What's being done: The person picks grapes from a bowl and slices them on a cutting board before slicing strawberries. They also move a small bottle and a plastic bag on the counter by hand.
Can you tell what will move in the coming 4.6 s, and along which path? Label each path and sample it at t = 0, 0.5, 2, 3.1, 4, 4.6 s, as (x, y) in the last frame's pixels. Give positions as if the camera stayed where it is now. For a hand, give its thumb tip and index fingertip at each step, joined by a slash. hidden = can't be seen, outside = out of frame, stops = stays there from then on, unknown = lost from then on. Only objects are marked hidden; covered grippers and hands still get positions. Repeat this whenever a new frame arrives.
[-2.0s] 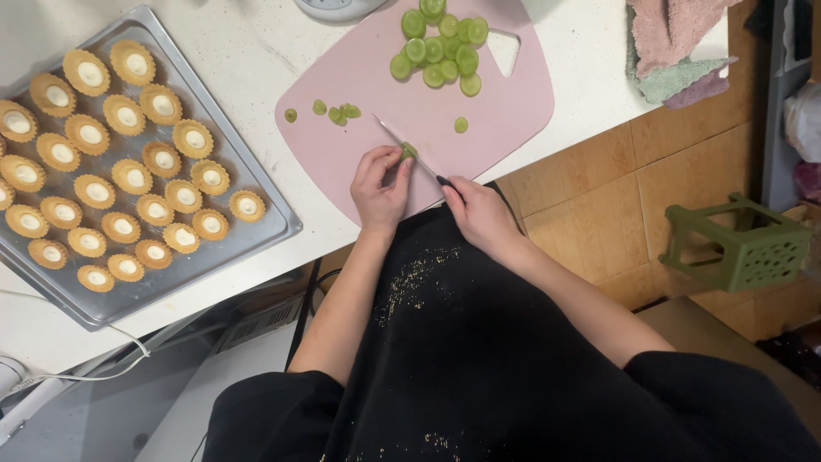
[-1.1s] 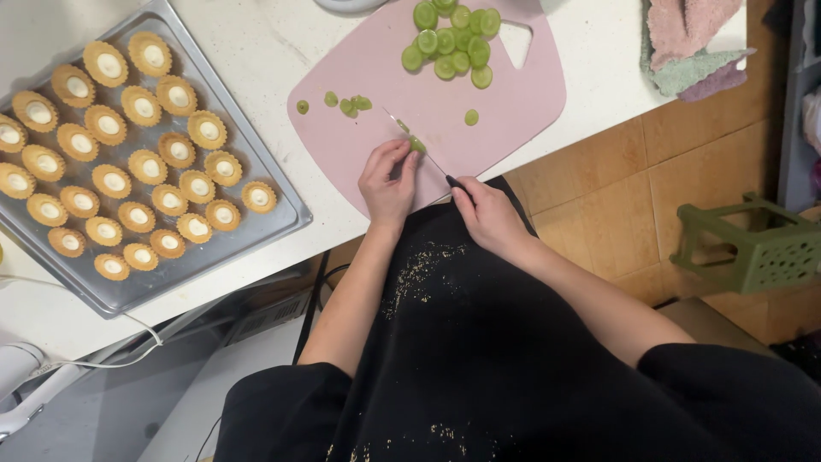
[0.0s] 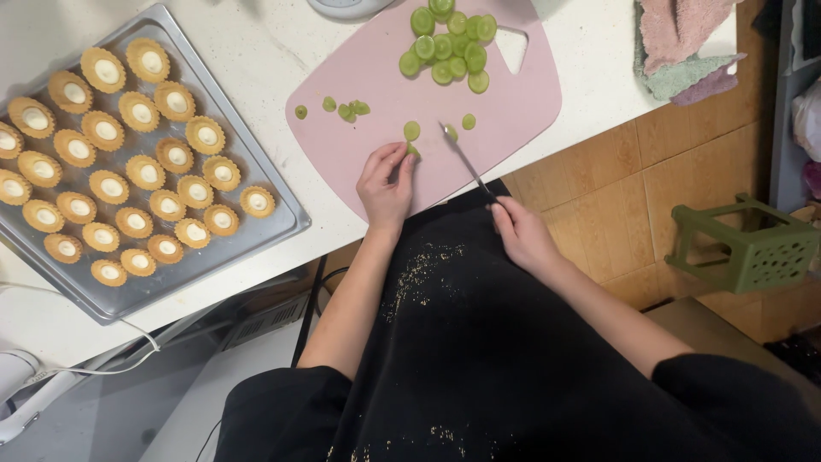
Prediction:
black-handled knife: (475, 175) (436, 175) (453, 147) (442, 178) (446, 183) (489, 152)
right hand: (492, 209)/(488, 208) (458, 203)/(457, 196) (475, 172)/(473, 170) (465, 202)/(463, 193) (467, 206)/(467, 195) (502, 195)/(495, 193)

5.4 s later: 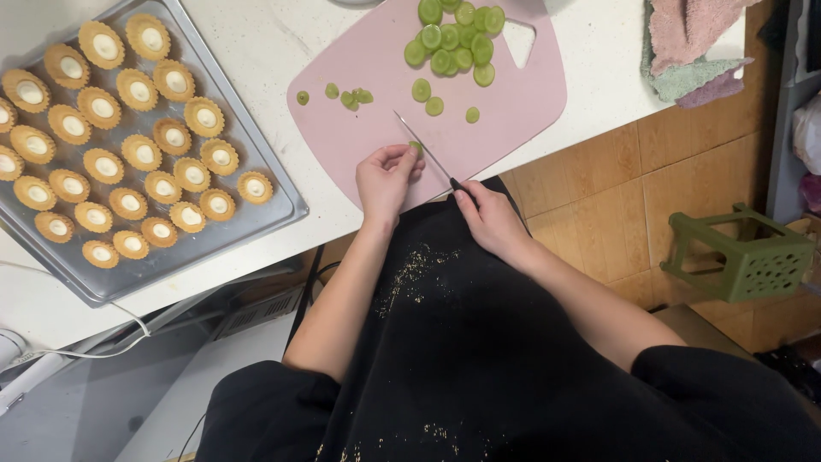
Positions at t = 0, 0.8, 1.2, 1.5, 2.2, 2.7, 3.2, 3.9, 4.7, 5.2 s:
black-handled knife: (437, 163) (437, 170) (443, 177) (452, 182) (507, 152) (540, 115) (589, 77) (602, 62) (602, 59) (606, 55)
green grape: (416, 148) (415, 148) (415, 148) (416, 145) (417, 140) (430, 140) (401, 108) hidden hidden hidden
small grape end piece: (472, 114) (472, 114) (472, 114) (472, 114) (472, 114) (472, 114) (472, 114) (472, 114) (514, 135) (575, 110)
left hand: (413, 149)/(414, 151) (413, 150)/(414, 148) (411, 149)/(413, 148) (411, 148)/(413, 148) (414, 145)/(413, 139) (432, 149)/(422, 131) (407, 115)/(402, 111) outside (511, 141)/(514, 136) (565, 119)/(570, 111)
right hand: (457, 194)/(458, 189) (456, 198)/(456, 189) (462, 202)/(463, 192) (473, 208)/(474, 200) (530, 190)/(524, 187) (566, 156)/(556, 157) (615, 115)/(600, 118) (631, 100)/(615, 103) (628, 98)/(613, 98) (632, 94)/(616, 95)

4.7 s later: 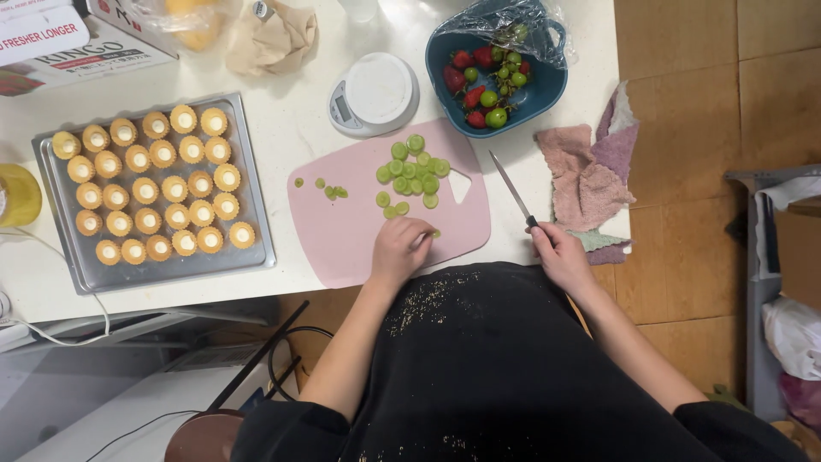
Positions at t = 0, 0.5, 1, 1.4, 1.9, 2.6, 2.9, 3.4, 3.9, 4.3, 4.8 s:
black-handled knife: (518, 200) (521, 198) (532, 196) (563, 189) (588, 181) (594, 183) (594, 182) (593, 180) (595, 182) (604, 190) (512, 214)
blue fruit bowl with plastic wrap: (496, 72) (496, 72) (496, 72) (496, 72) (496, 72) (498, 75) (491, 66) (487, 54) (501, 58) (510, 39) (497, 59)
small grape end piece: (435, 234) (465, 221) (346, 189) hidden hidden hidden hidden hidden hidden hidden hidden
left hand: (429, 236)/(429, 232) (454, 224)/(452, 217) (344, 183)/(342, 173) (521, 119)/(510, 109) (565, 63)/(551, 44) (539, 53)/(535, 58) (527, 48)/(520, 51) (532, 36)/(522, 30) (539, 63)/(533, 50) (550, 34)/(537, 26) (399, 211)/(392, 196)
right hand: (535, 231)/(529, 231) (538, 229)/(532, 229) (545, 228)/(538, 229) (574, 224)/(562, 226) (596, 213)/(584, 215) (603, 214)/(590, 218) (603, 215)/(590, 219) (603, 215)/(589, 216) (602, 216)/(589, 219) (609, 227)/(596, 228) (528, 246)/(519, 251)

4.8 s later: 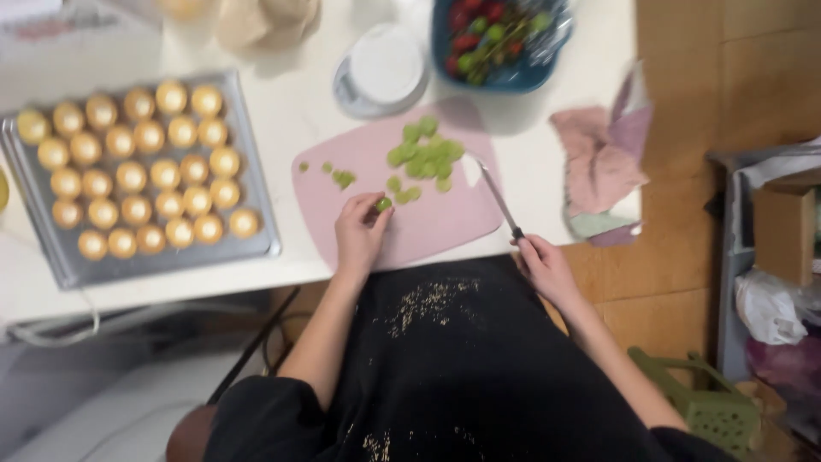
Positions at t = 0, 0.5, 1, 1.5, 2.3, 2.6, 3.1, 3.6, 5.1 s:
black-handled knife: (504, 209) (429, 186) (400, 219) (408, 227) (384, 232) (390, 236) (425, 221) (388, 233) (412, 247)
green grape: (384, 203) (357, 211) stops
left hand: (391, 208)/(383, 193) (362, 216)/(356, 207) stops
right hand: (520, 242)/(510, 246) (442, 209)/(446, 211) (412, 248)/(413, 250) (420, 252)/(421, 252) (394, 255)/(401, 249) (403, 262)/(409, 255) (431, 256)/(435, 247) (401, 260)/(405, 252) (418, 275)/(423, 267)

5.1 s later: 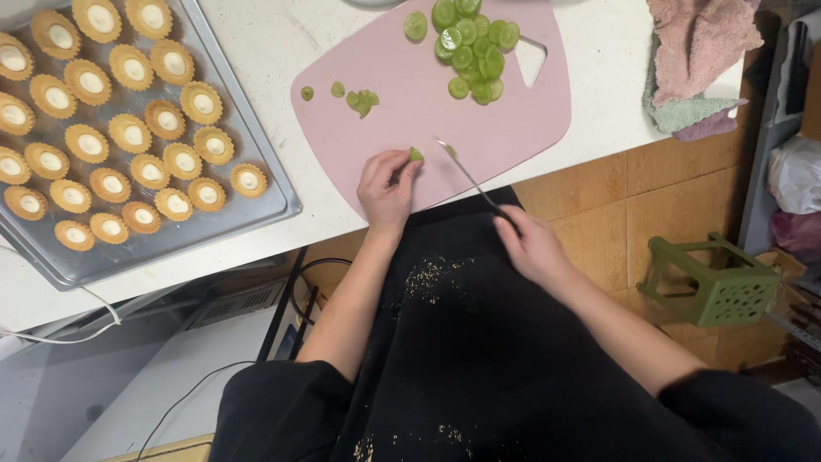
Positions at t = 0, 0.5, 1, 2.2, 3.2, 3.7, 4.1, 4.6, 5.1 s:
black-handled knife: (478, 189) (442, 180) (441, 181) (447, 177) (438, 173) (437, 180) (437, 178) (440, 179) (471, 193)
right hand: (494, 220)/(494, 209) (461, 208)/(461, 195) (460, 207)/(461, 195) (470, 206)/(468, 196) (459, 203)/(459, 194) (458, 207)/(458, 194) (458, 206)/(459, 192) (459, 205)/(460, 193) (492, 219)/(491, 208)

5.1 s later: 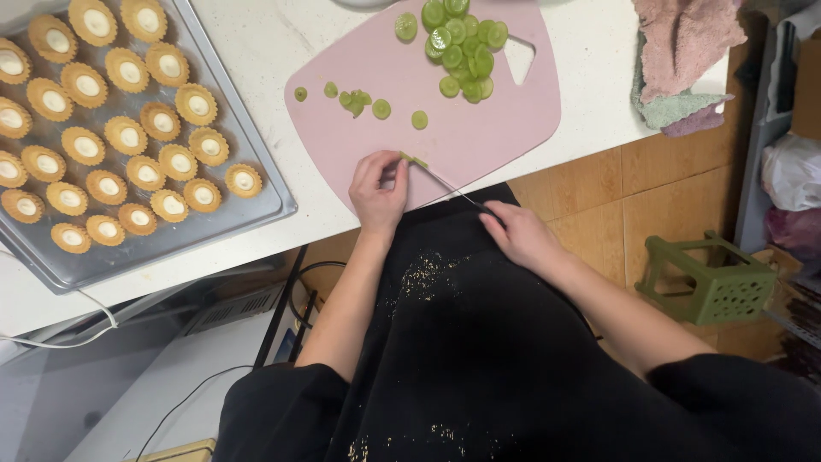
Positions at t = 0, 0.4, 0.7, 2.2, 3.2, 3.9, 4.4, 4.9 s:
black-handled knife: (462, 194) (476, 177) (489, 174) (550, 102) (530, 137) (473, 168) (414, 154) (410, 156)
green grape: (405, 157) hidden hidden hidden hidden (400, 157) (390, 128) (386, 130)
left hand: (402, 161)/(397, 155) (408, 159)/(402, 144) (440, 156)/(442, 144) (407, 119)/(403, 118) (422, 113)/(416, 94) (400, 163)/(400, 147) (391, 135)/(387, 130) (385, 132)/(385, 129)
right hand: (483, 219)/(482, 209) (500, 207)/(504, 191) (515, 205)/(517, 187) (579, 136)/(576, 121) (550, 178)/(552, 163) (487, 206)/(489, 195) (432, 189)/(430, 184) (426, 190)/(427, 177)

